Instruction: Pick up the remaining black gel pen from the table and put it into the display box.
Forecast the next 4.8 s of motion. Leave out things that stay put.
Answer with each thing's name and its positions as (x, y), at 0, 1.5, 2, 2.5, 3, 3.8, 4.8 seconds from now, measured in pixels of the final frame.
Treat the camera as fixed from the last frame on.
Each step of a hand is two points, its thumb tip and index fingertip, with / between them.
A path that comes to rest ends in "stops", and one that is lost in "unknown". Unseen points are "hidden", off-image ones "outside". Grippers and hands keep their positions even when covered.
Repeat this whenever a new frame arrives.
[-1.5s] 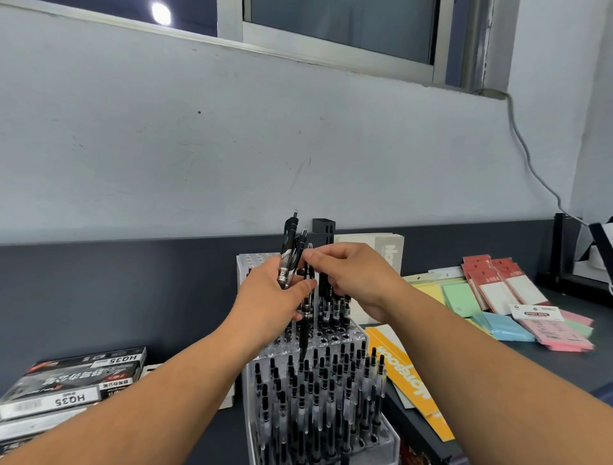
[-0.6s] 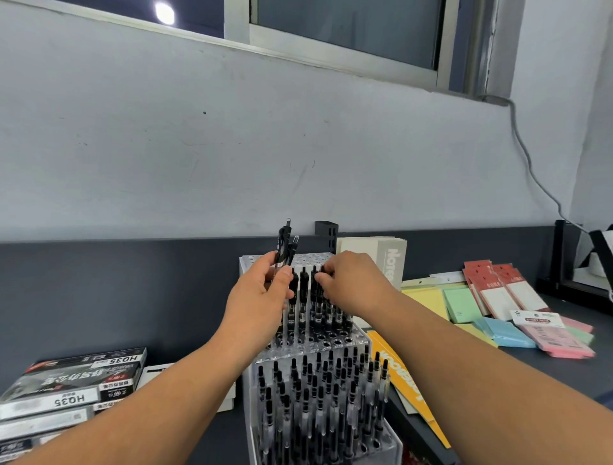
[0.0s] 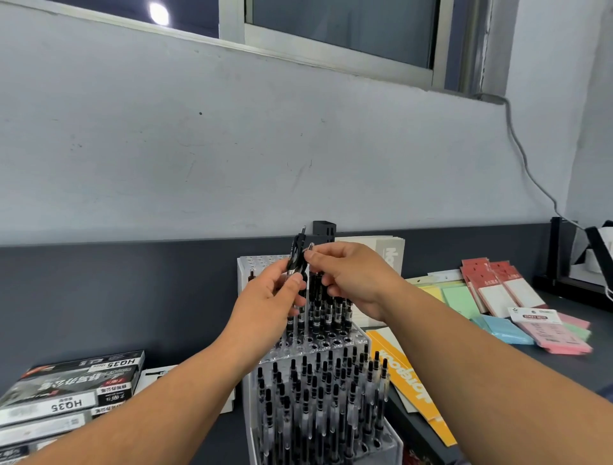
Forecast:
black gel pen: (301, 274) (309, 300) (308, 300) (306, 303) (306, 302) (307, 302) hidden
black gel pen: (292, 268) (295, 303) (294, 302) (293, 305) (293, 304) (295, 304) hidden
left hand: (298, 272)/(305, 254) (299, 279)/(295, 273) (306, 273)/(294, 273) (303, 272)/(294, 271) (297, 266)/(296, 269) (293, 266)/(290, 259) outside
right hand: (305, 252)/(303, 255) (306, 282)/(299, 268) (303, 284)/(295, 257) (300, 269)/(299, 267) (303, 266)/(301, 262) (308, 265)/(303, 254) outside/(25, 357)

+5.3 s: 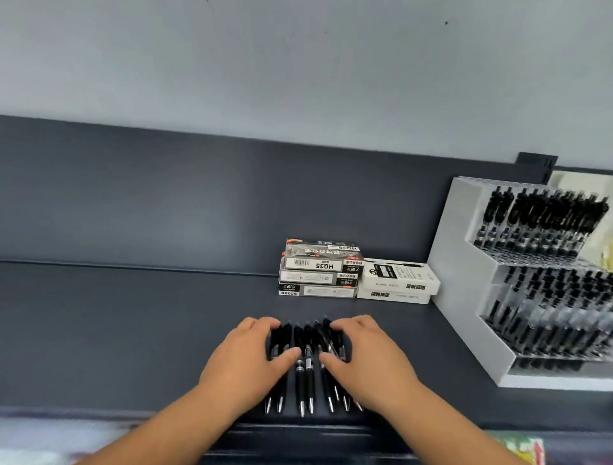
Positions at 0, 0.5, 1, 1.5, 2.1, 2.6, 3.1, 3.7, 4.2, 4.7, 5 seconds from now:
black gel pen: (273, 369) (274, 361) (274, 355) (294, 301) (480, 230) (576, 179) (520, 177) (507, 174) (493, 173) (498, 171) (503, 170)
black gel pen: (284, 369) (284, 361) (281, 356) (303, 302) (488, 229) (584, 174) (529, 173) (518, 172) (503, 170) (509, 168) (513, 168)
black gel pen: (337, 365) (337, 359) (341, 353) (366, 316) (515, 273) (588, 216) (534, 208) (525, 207) (511, 206) (517, 204) (522, 201)
black gel pen: (347, 366) (343, 359) (348, 354) (379, 320) (550, 277) outside (549, 214) (539, 220) (530, 220) (535, 218) hidden
left hand: (300, 343)/(283, 312) (296, 353)/(275, 331) (283, 351)/(261, 360) (304, 294)/(314, 302) (497, 220)/(483, 234) (575, 169)/(560, 180) (531, 172)/(515, 179) (523, 175)/(507, 182) (510, 173)/(494, 179) (517, 171)/(501, 177) (521, 169)/(508, 175)
right hand: (317, 348)/(326, 316) (323, 346)/(341, 323) (334, 343)/(352, 359) (361, 307)/(363, 326) (507, 259)/(501, 278) (590, 187)/(571, 191) (519, 210)/(534, 216) (507, 196)/(545, 208) (515, 187)/(523, 219) (521, 194)/(547, 206) (527, 195)/(518, 178)

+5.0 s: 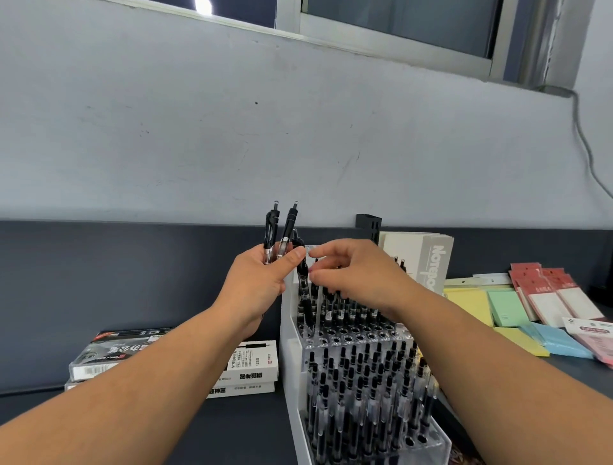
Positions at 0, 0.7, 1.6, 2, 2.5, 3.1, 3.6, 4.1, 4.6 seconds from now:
black gel pen: (268, 251) (274, 263) (272, 266) (274, 266) (275, 266) (292, 264) (296, 271) (301, 285) (305, 299)
black gel pen: (283, 247) (291, 269) (282, 270) (285, 267) (285, 267) (301, 265) (327, 277) (332, 284) (334, 293)
black gel pen: (304, 280) (318, 281) (316, 296) (314, 298) (316, 297) hidden hidden hidden hidden
left hand: (302, 245)/(297, 250) (279, 248)/(287, 248) (276, 258)/(282, 245) (278, 256)/(286, 247) (277, 255)/(286, 247) (293, 257)/(299, 244) (302, 259)/(299, 245) (306, 281)/(305, 268) (315, 296)/(304, 292)
right hand: (308, 272)/(305, 253) (317, 267)/(319, 256) (314, 268)/(331, 282) (307, 272)/(323, 281) (313, 269)/(322, 260) (316, 235)/(314, 248) (320, 245)/(334, 239) (323, 253)/(338, 248) (327, 262)/(344, 257)

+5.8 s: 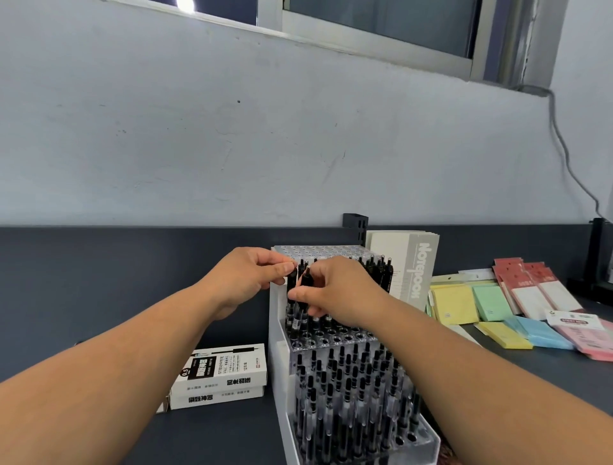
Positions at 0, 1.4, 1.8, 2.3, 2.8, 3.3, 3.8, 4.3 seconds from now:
black gel pen: hidden hidden outside outside outside outside outside (82, 394)
black gel pen: hidden hidden outside outside outside outside outside (100, 394)
black gel pen: hidden hidden outside outside outside outside outside (161, 408)
left hand: (293, 265)/(297, 265) (276, 268)/(265, 247) (81, 372)/(56, 335) outside outside outside outside/(32, 445) (125, 400)/(136, 362)
right hand: (288, 291)/(303, 297) (297, 261)/(291, 236) (145, 363)/(146, 312) outside outside outside/(97, 459) outside/(104, 459) (144, 438)/(163, 392)

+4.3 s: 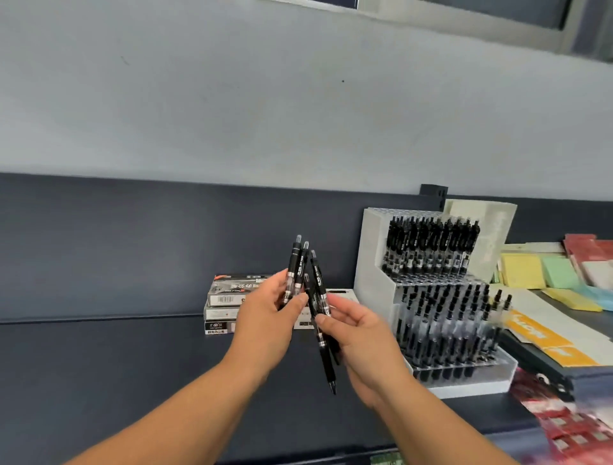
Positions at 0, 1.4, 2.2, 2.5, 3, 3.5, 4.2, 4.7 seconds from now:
black gel pen: (289, 284) (384, 211) (385, 210) (388, 209) (410, 199) (395, 207) (406, 211) (466, 224)
black gel pen: (299, 286) (390, 213) (391, 214) (394, 213) (418, 202) (403, 209) (413, 213) (476, 225)
black gel pen: (320, 336) (396, 243) (397, 249) (399, 250) (425, 241) (417, 244) (421, 249) hidden
black gel pen: (325, 305) (421, 239) (417, 252) (417, 250) hidden hidden hidden hidden
left hand: (303, 296)/(311, 271) (391, 221)/(388, 208) (395, 220)/(390, 205) (397, 219)/(392, 204) (416, 210)/(423, 199) (399, 212)/(404, 207) (411, 218)/(415, 214) (466, 220)/(457, 213)
right hand: (313, 323)/(318, 298) (404, 247)/(415, 245) (400, 259)/(409, 257) (403, 253)/(406, 256) (415, 255)/(411, 247) (410, 250)/(418, 248) (423, 253)/(425, 246) (454, 205)/(453, 208)

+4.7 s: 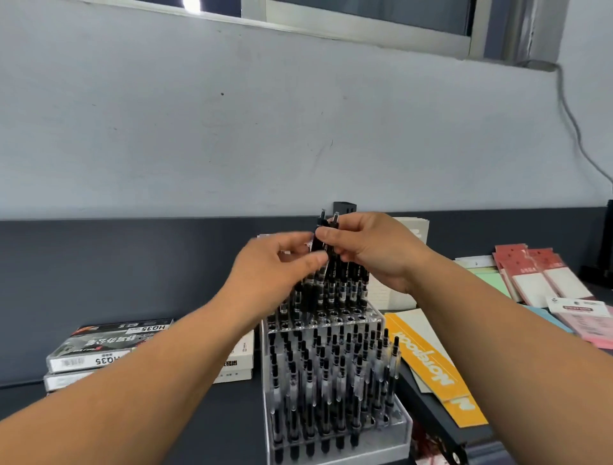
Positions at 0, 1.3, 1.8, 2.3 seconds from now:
black gel pen: (315, 259) (316, 279) (312, 284) (310, 286)
black gel pen: (331, 259) (329, 285) (324, 285) (323, 285)
left hand: (325, 251)/(321, 242) (329, 241)/(329, 236) (320, 256)/(326, 247) (317, 262)/(319, 249)
right hand: (313, 233)/(316, 237) (321, 269)/(330, 252) (317, 267)/(320, 256) (317, 269)/(320, 256)

